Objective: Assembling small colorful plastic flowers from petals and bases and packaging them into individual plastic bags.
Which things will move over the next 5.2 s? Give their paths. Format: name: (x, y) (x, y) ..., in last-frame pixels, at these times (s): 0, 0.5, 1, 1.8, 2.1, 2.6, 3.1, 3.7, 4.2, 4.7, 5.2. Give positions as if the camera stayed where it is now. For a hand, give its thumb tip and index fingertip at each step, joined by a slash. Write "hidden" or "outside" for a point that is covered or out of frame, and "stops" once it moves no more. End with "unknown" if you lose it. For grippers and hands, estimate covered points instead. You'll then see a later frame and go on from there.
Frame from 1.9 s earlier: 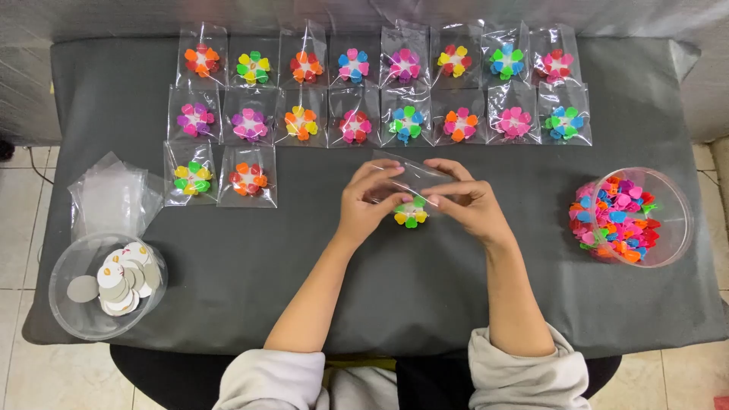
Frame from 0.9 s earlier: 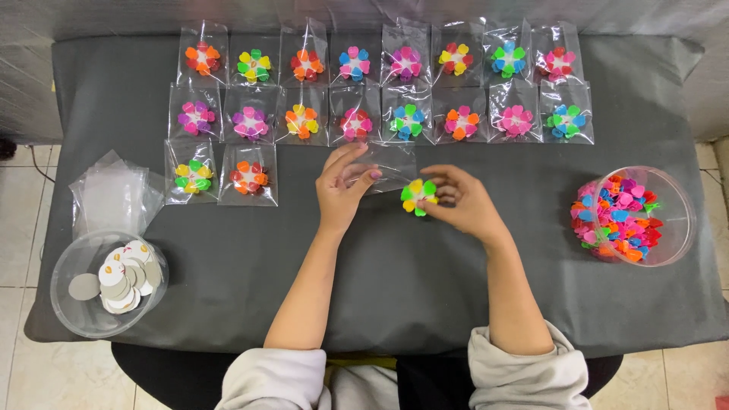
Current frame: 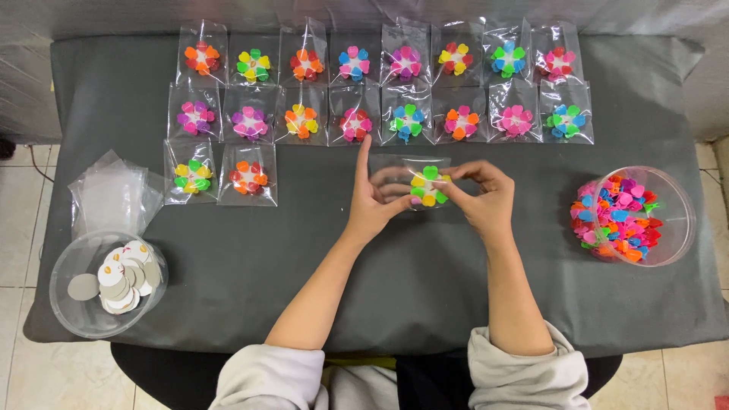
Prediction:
green and yellow plastic flower: (429, 187) (410, 183) (403, 186) (413, 182) (390, 204) (393, 204) (392, 206) (391, 209) (378, 202) (361, 202) (354, 198)
clear plastic bag: (412, 181) (419, 178) (418, 180) (417, 169) (395, 192) (396, 193) (396, 196) (394, 198) (380, 191) (362, 192) (355, 189)
left hand: (420, 201)/(365, 139) (413, 197)/(368, 142) (400, 195)/(387, 147) (396, 182)/(385, 161) (389, 181)/(383, 160) (392, 188)/(390, 164) (390, 186)/(385, 167) (388, 188)/(385, 168) (362, 179)/(358, 160) (397, 234)/(400, 209) (373, 225)/(374, 201)
right hand: (430, 185)/(451, 179) (468, 171)/(431, 179) (477, 171)/(433, 180) (433, 181)/(444, 161) (404, 196)/(410, 178) (403, 191)/(409, 182) (404, 190)/(409, 183) (403, 193)/(406, 185) (396, 195)/(400, 170) (395, 197)/(399, 164) (399, 193)/(392, 169)

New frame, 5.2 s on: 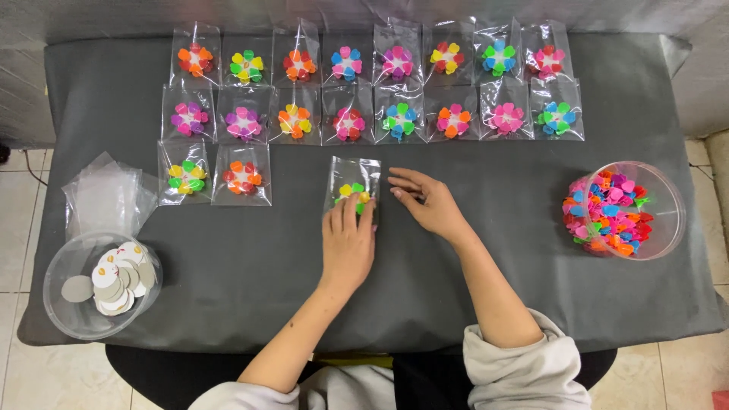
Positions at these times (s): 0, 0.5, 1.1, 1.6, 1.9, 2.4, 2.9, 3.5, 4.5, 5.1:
green and yellow plastic flower: (352, 198) (303, 186) (299, 181) stops
clear plastic bag: (353, 189) (303, 177) (298, 173) stops
left hand: (371, 225)/(372, 201) (324, 211)/(321, 188) (320, 205)/(317, 182) (320, 205)/(317, 181) (300, 202)/(297, 179) (113, 264)/(101, 264) (127, 272)/(116, 269) (74, 273)/(78, 260) (412, 186)/(410, 173) (410, 184)/(412, 173)
right hand: (397, 193)/(390, 169) (393, 197)/(388, 174) (391, 198)/(388, 177) (391, 199)/(387, 178) (391, 199)/(388, 179) (393, 198)/(386, 181) (392, 199)/(385, 181) (392, 197)/(385, 180) (454, 165)/(449, 154) (663, 201)/(662, 178)

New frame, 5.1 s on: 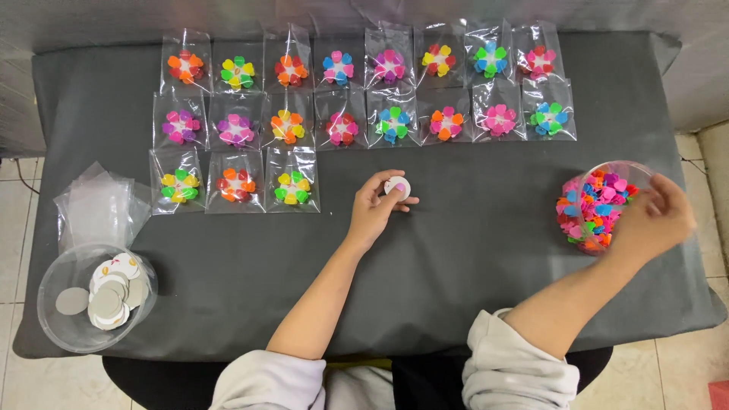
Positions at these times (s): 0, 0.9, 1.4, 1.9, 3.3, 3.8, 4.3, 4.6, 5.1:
right hand: (654, 199)/(653, 175) (588, 195)/(605, 188) (639, 209)/(642, 179) (630, 185)/(654, 181) (674, 219)/(689, 206) (677, 214)/(684, 200) (676, 204)/(672, 192) (598, 195)/(631, 183) (615, 199)/(610, 194)

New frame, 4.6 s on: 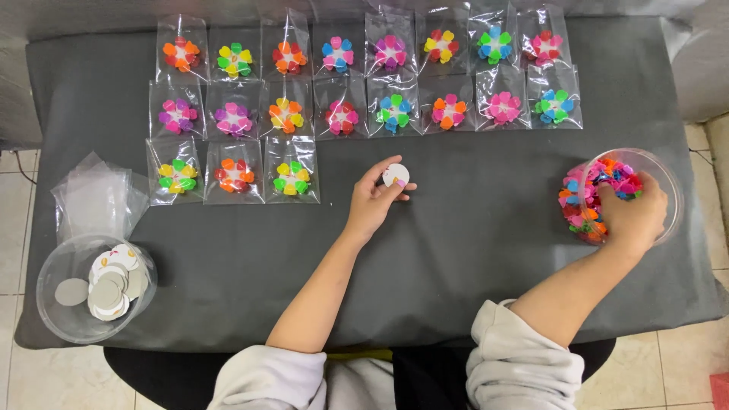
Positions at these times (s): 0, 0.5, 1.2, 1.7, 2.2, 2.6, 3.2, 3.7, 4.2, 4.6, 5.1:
red plastic petal: hidden hidden hidden hidden hidden hidden (647, 189) (651, 175) (532, 140) (669, 161) (425, 161)
right hand: (605, 185)/(638, 173) (622, 190)/(617, 184) (573, 189)/(585, 183) (573, 188)/(580, 188) (626, 190)/(627, 177) (647, 197)/(638, 178) (651, 195)/(646, 181) (645, 171)/(654, 171) (535, 145)/(538, 129) (661, 161)/(686, 163) (422, 164)/(426, 153)

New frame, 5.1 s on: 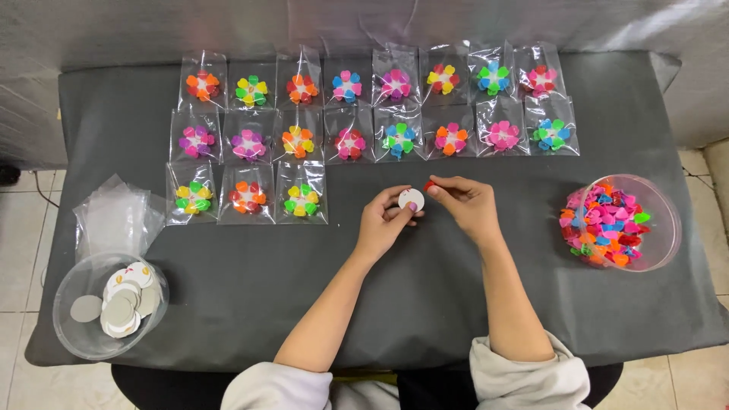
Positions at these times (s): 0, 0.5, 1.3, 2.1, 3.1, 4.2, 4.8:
red plastic petal: (429, 186) (428, 193) (420, 194) (415, 194) stops
right hand: (427, 189)/(431, 179) (425, 193)/(429, 185) (415, 200)/(414, 185) (416, 199)/(416, 190) (591, 211)/(595, 204) (592, 198)/(619, 194) (448, 184)/(451, 171)

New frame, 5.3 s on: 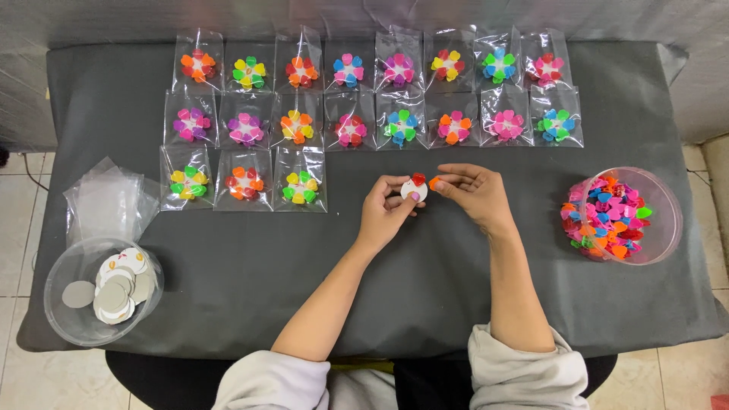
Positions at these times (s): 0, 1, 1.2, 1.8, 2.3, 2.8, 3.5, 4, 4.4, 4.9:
orange plastic petal: (435, 183) (427, 191) (425, 190) (421, 183) stops
right hand: (432, 186)/(440, 168) (423, 195)/(430, 174) (421, 196)/(427, 172) (535, 154)/(547, 141) (595, 184)/(611, 190) (603, 186)/(622, 191) (612, 164)/(618, 152) (623, 217)/(620, 193) (610, 208)/(608, 200) (599, 207)/(601, 201)

